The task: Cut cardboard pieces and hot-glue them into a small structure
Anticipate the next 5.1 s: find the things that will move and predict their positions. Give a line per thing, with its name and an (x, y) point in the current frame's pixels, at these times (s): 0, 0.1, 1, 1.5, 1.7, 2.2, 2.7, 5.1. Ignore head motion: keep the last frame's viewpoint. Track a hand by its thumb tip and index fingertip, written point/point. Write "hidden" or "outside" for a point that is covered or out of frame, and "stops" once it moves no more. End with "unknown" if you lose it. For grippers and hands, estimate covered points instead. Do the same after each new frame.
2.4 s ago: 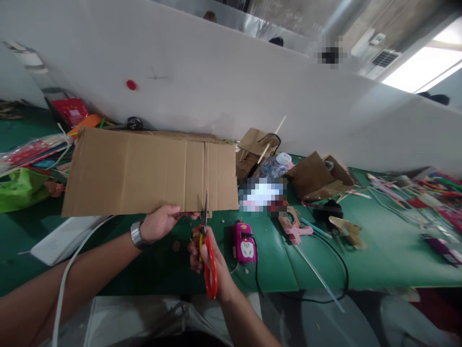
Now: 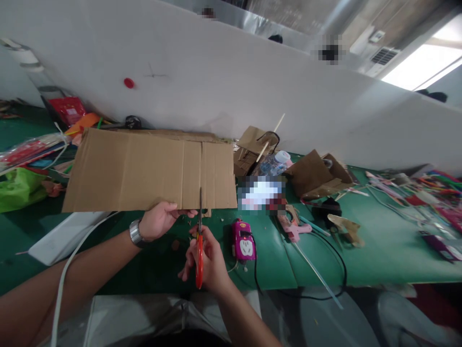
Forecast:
scissors with red and yellow handles: (199, 233) (199, 233) (204, 237) (206, 232) (204, 227) (202, 227) (202, 227) (208, 260)
left hand: (177, 205)/(189, 210) (177, 205)/(189, 211) (183, 199)/(181, 218) unknown
right hand: (187, 238)/(191, 233) (189, 237)/(190, 232) (198, 237)/(191, 224) (201, 231)/(200, 223) (196, 230)/(197, 221) (191, 227)/(191, 234) (190, 227)/(189, 224) (208, 264)/(197, 253)

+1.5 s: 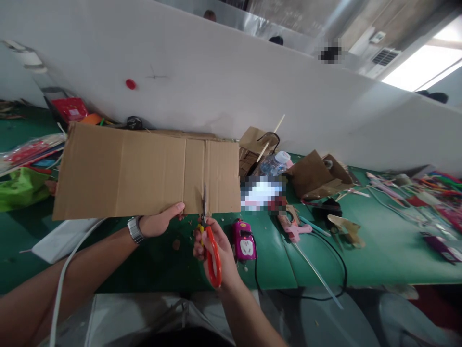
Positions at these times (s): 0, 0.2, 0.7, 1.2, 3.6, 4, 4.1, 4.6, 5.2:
large brown cardboard sheet: (153, 175) (152, 174) (150, 174) (151, 175) hidden (151, 161) (153, 163) (161, 170) (148, 160)
scissors with red and yellow handles: (206, 231) (204, 227) (202, 226) (202, 227) (208, 259) (213, 242) (213, 241) (211, 236) (223, 245)
right hand: (201, 231)/(201, 223) (197, 229)/(197, 221) (192, 226)/(192, 234) (190, 227)/(189, 224) (209, 263)/(197, 252) (214, 245)/(202, 237) (213, 242)/(201, 235) (209, 236)/(201, 233) (212, 244)/(213, 238)

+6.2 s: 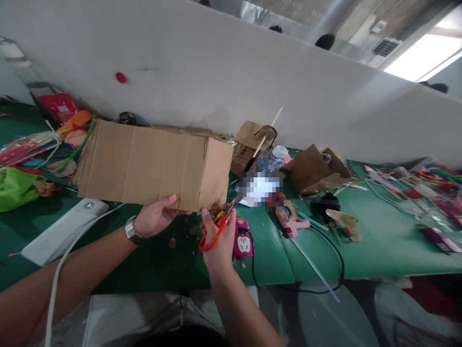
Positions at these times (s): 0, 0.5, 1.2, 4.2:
large brown cardboard sheet: (154, 167) (151, 169) (153, 173) (145, 183)
scissors with red and yellow handles: (224, 215) (217, 210) (205, 231) (206, 213)
left hand: (177, 195)/(185, 199) (176, 192)/(185, 193) (171, 191)/(181, 190) (185, 205)/(201, 215)
right hand: (205, 207)/(218, 209) (201, 200)/(217, 200) (198, 237)/(193, 227) (201, 214)/(208, 219)

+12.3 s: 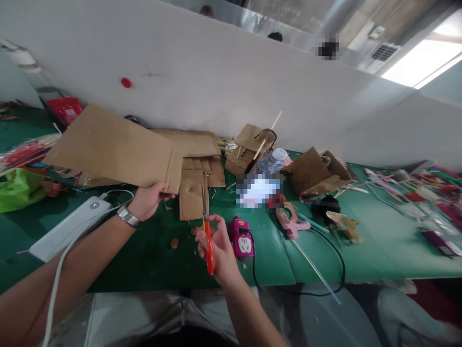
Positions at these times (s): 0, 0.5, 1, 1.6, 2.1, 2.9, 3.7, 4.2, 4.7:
large brown cardboard sheet: (119, 149) hidden hidden (145, 150) (178, 173) (166, 163) (150, 184) (145, 195) (111, 152)
scissors with red and yellow handles: (206, 226) (212, 220) (213, 183) (204, 196) (221, 200) (220, 206) (216, 210) (215, 212) (213, 192)
right hand: (198, 229)/(208, 221) (205, 217)/(205, 212) (194, 188)/(207, 182) (195, 195)/(199, 190) (201, 195)/(213, 182) (198, 198)/(211, 186) (199, 198)/(208, 185) (197, 200)/(203, 187) (202, 194)/(210, 190)

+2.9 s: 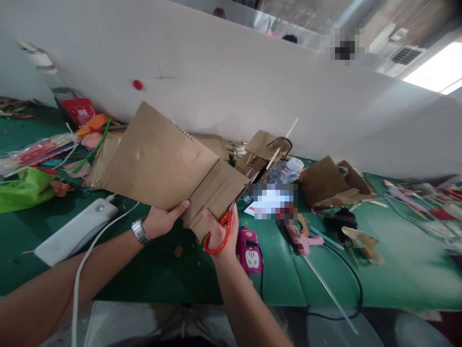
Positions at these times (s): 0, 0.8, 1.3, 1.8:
large brown cardboard sheet: (172, 169) (155, 189) (149, 203) (117, 155)
scissors with red and yellow handles: (227, 217) (222, 222) (222, 224) (219, 199)

